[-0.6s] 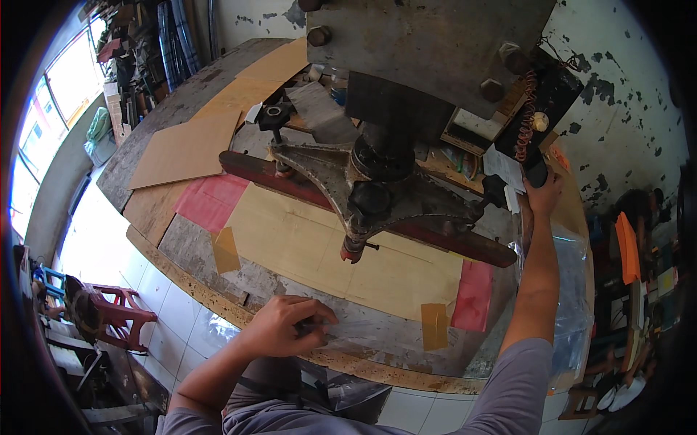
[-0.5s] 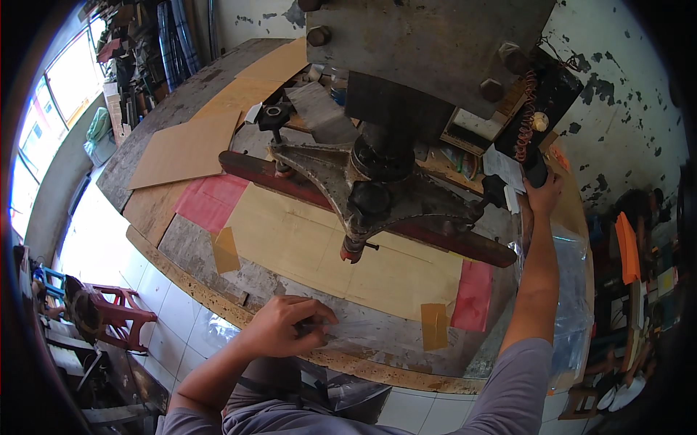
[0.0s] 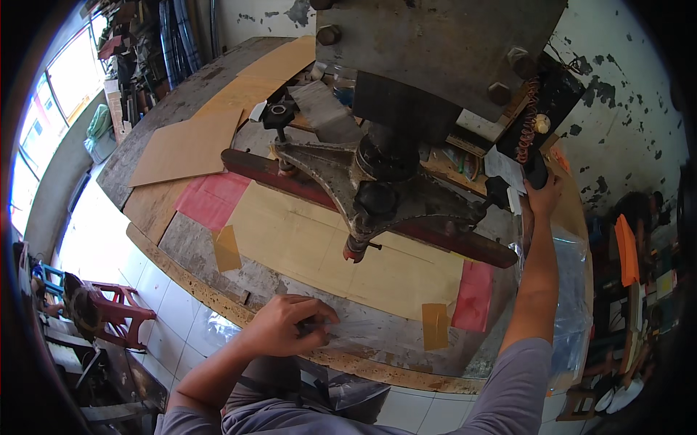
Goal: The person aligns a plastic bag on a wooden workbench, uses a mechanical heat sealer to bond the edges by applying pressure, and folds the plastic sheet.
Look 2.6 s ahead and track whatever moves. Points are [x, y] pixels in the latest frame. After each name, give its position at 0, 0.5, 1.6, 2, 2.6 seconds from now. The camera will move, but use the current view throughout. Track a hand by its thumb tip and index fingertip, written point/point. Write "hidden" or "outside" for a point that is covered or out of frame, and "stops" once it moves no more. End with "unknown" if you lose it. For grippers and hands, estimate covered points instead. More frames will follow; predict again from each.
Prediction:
clear plastic bag: [366, 330] [365, 331] [369, 332] [348, 319] [182, 361]
left hand: [321, 332]/[331, 320] [321, 333]/[331, 321] [331, 328]/[339, 314] [324, 313]/[330, 305] [148, 353]/[161, 342]
right hand: [528, 181]/[549, 167] [524, 183]/[543, 170] [532, 207]/[537, 193] [471, 352]/[497, 315] [292, 392]/[326, 369]

